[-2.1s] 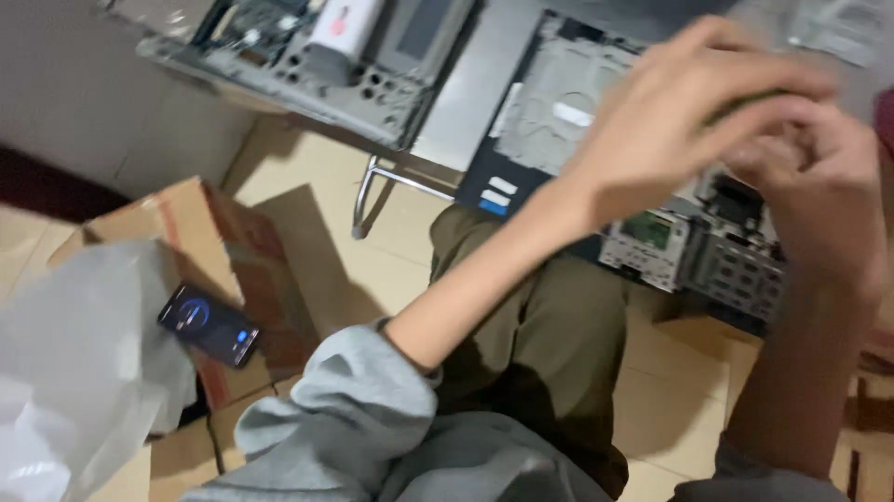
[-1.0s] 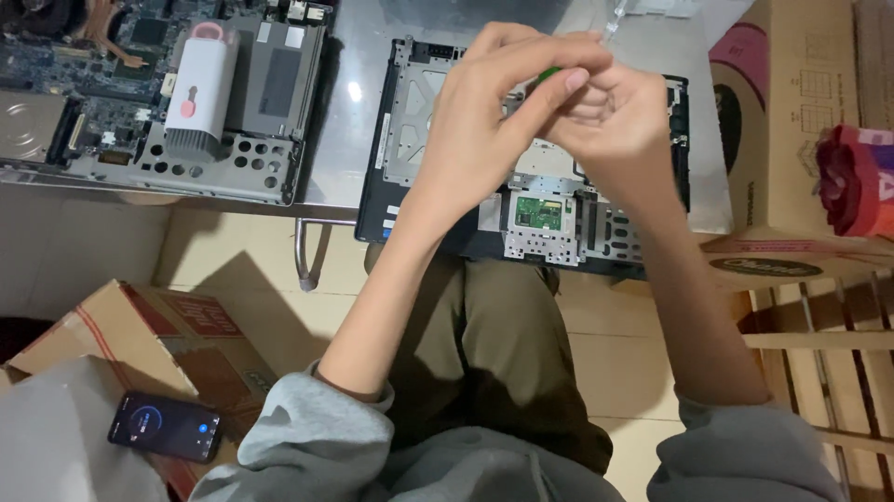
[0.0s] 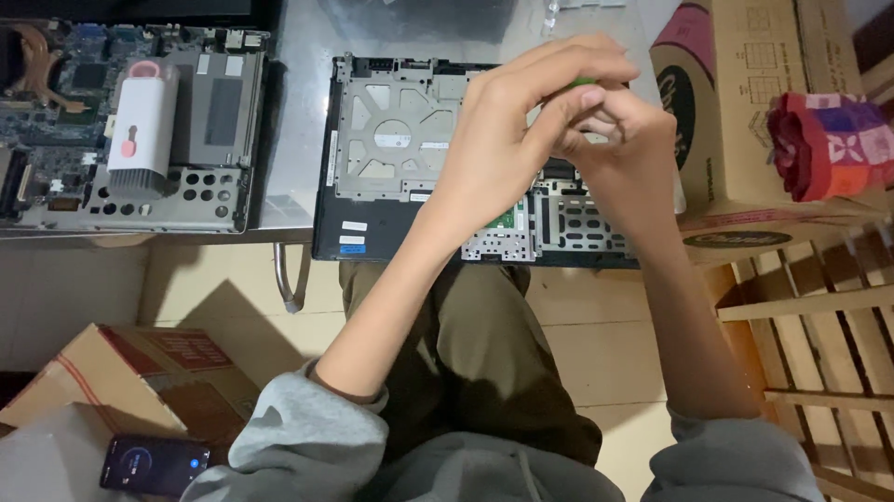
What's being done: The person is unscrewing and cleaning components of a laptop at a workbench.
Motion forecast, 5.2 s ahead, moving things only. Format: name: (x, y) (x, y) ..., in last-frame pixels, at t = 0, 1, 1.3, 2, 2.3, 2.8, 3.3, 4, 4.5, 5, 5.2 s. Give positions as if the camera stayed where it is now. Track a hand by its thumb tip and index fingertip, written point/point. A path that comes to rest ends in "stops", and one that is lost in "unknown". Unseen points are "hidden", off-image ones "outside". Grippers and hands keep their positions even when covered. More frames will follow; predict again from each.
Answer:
green-handled screwdriver: (581, 86) (583, 92) (579, 102) (568, 125) (564, 134) (579, 114) (581, 149) (558, 96) (535, 87) stops
black laptop top case with metal frame: (482, 162) (482, 162) (482, 162) (482, 162) (482, 162) (482, 162) (482, 162) (466, 155) (455, 145) stops
left hand: (590, 101)/(621, 76) (599, 93)/(612, 73) (611, 103)/(632, 79) (616, 90)/(634, 71) (628, 82)/(635, 83) (642, 107)/(616, 80) (627, 122)/(644, 95) (588, 98)/(567, 78) (549, 90)/(538, 37) (546, 91)/(533, 59) (547, 87)/(535, 94)
right hand: (552, 133)/(558, 115) (556, 146)/(556, 126) (561, 149)/(564, 125) (588, 145)/(640, 119) (378, 356)/(357, 346) (579, 210)/(606, 175) (587, 152)/(577, 139) (540, 267)/(529, 231) (540, 170)/(526, 133) (529, 161)/(522, 143) (527, 161)/(520, 143)

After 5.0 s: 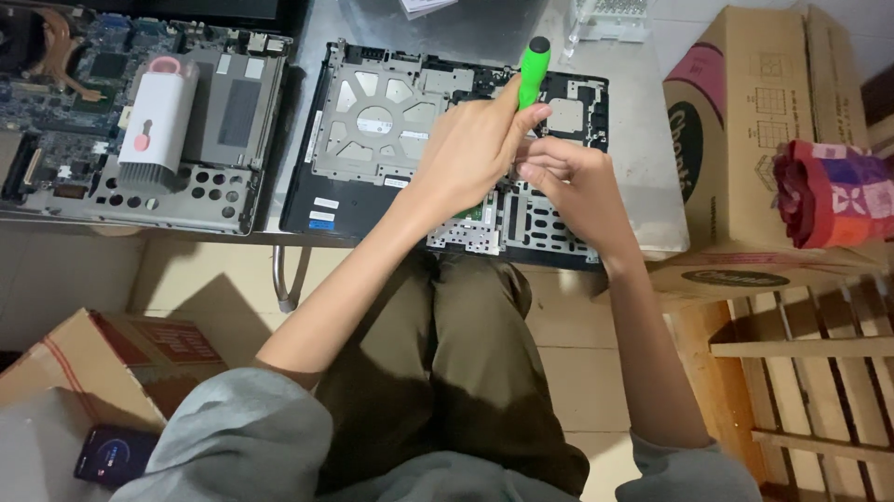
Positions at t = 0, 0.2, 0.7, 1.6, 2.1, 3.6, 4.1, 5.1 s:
green-handled screwdriver: (527, 106) (525, 104) (534, 100) (520, 60) outside outside stops
left hand: (538, 109)/(530, 77) (539, 106)/(529, 111) (543, 112)/(529, 130) (548, 20)/(541, 6) outside outside outside outside
right hand: (524, 175)/(518, 156) (522, 174)/(516, 156) (522, 162)/(520, 153) (520, 121)/(516, 117) (471, 91)/(475, 91) (456, 56)/(431, 28) (456, 55)/(432, 26) (441, 29)/outside

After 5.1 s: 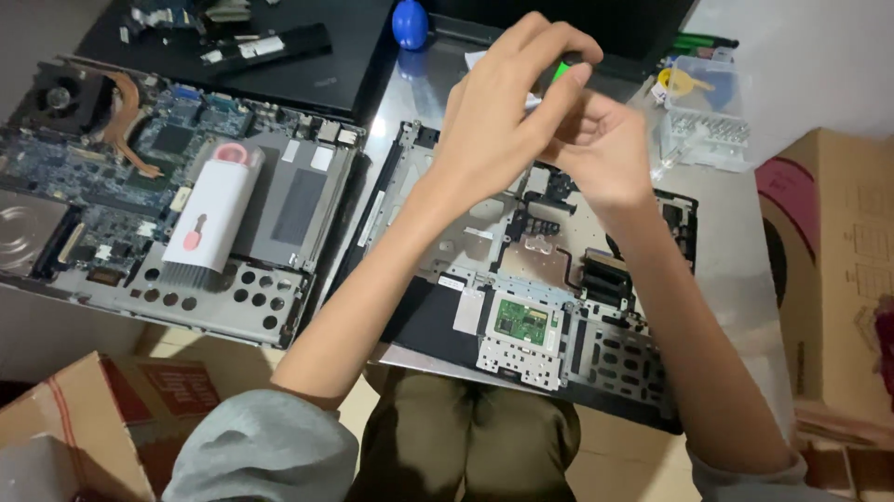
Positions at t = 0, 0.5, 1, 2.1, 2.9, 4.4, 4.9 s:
green-handled screwdriver: (559, 84) (571, 82) (557, 111) (574, 90) (508, 61) (523, 60) (522, 66)
left hand: (582, 76)/(590, 59) (582, 80)/(604, 53) (593, 80)/(595, 69) (586, 93)/(605, 53) (538, 52)/(515, 54) (523, 77)/(515, 52) (529, 82)/(517, 68)
right hand: (534, 142)/(542, 110) (544, 148)/(549, 97) (535, 155)/(534, 127) (547, 157)/(540, 111) (527, 157)/(524, 134) (508, 43)/outside (530, 45)/outside

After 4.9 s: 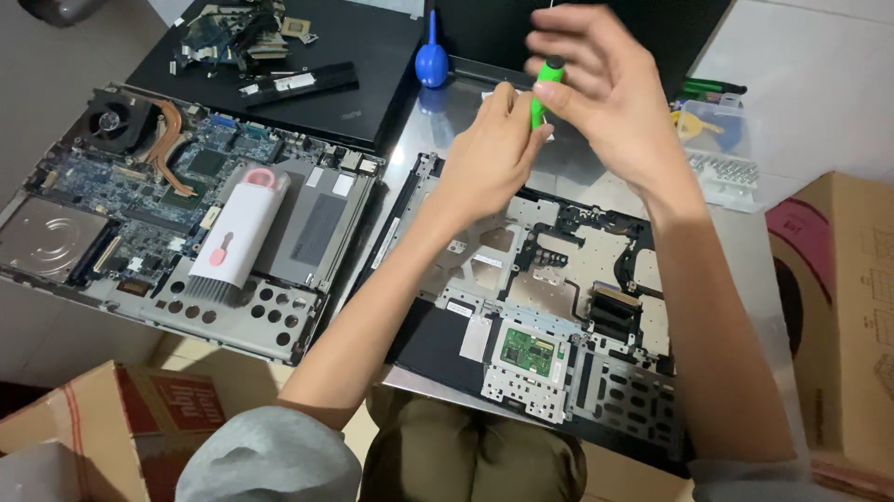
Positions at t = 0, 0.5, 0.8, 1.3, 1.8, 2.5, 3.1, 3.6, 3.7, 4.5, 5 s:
green-handled screwdriver: (538, 114) (538, 117) (539, 116) (547, 113) (544, 117) (641, 97) (625, 128) (617, 154) (633, 160) (623, 151) (658, 137)
left hand: (544, 128)/(533, 116) (546, 126)/(534, 114) (544, 122)/(537, 103) (549, 127)/(539, 113) (551, 128)/(537, 113) (565, 126)/(544, 129) (547, 106)/(537, 110) (548, 109)/(539, 115) (552, 110)/(541, 118) (583, 154)/(591, 109) (691, 146)/(697, 102)
right hand: (545, 97)/(545, 38) (557, 94)/(544, 49) (551, 95)/(544, 37) (534, 93)/(564, 63) (545, 96)/(562, 46) (643, 55)/(649, 50) (624, 99)/(639, 67) (610, 145)/(630, 131) (624, 152)/(645, 140) (607, 187)/(617, 165) (627, 178)/(634, 148)

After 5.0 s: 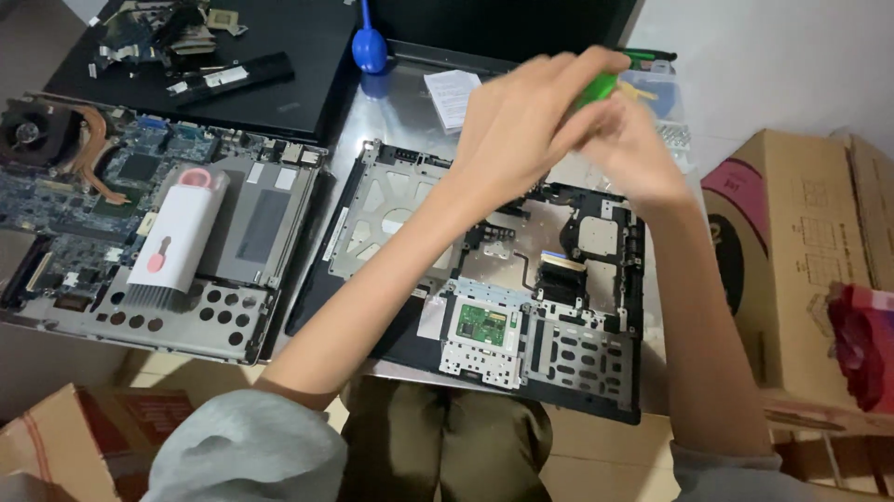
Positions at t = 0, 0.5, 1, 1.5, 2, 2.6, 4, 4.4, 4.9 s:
green-handled screwdriver: (590, 100) (608, 107) (583, 124) (578, 133) (584, 128) (583, 134) (578, 126) (572, 128) (574, 134)
left hand: (614, 105)/(615, 60) (609, 118)/(608, 71) (589, 143)/(574, 121) (576, 153)/(568, 135) (575, 155)/(556, 150) (566, 161)/(555, 157) (551, 166)/(547, 170) (548, 167)/(541, 174) (544, 170)/(539, 176)
right hand: (570, 145)/(573, 114) (589, 117)/(610, 74) (598, 80)/(617, 63) (571, 111)/(622, 82) (594, 103)/(632, 67) (587, 118)/(603, 89) (605, 109)/(588, 67) (586, 112)/(587, 68) (573, 117)/(618, 88)

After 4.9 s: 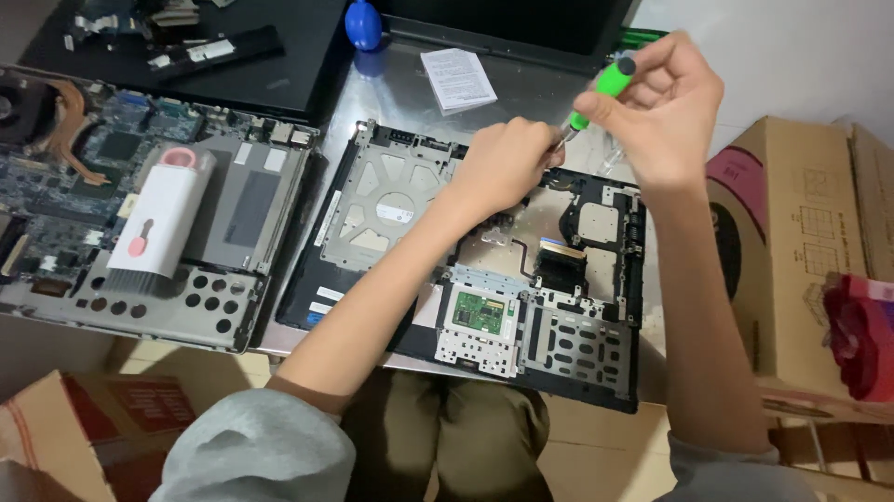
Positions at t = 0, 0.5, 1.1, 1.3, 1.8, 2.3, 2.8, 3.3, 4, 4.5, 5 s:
green-handled screwdriver: (581, 120) (696, 100) (734, 138) (727, 141) (712, 140) (710, 146) (725, 169) (711, 150) (713, 147) (707, 149) (705, 148)
left hand: (548, 158)/(542, 164) (578, 157)/(572, 146) (577, 157)/(560, 157) (578, 158)/(560, 157) (579, 159)/(556, 159) (571, 160)/(557, 164) (577, 160)/(554, 158) (573, 159)/(551, 158) (571, 162)/(551, 160) (566, 163)/(551, 164) (538, 190)/(536, 169)
right hand: (581, 101)/(630, 71) (690, 62)/(731, 49) (774, 89)/(773, 94) (765, 92)/(767, 95) (735, 97)/(732, 100) (706, 127)/(732, 103) (729, 159)/(737, 109) (699, 130)/(740, 99) (723, 118)/(766, 100) (710, 120)/(717, 116) (708, 127)/(714, 102)

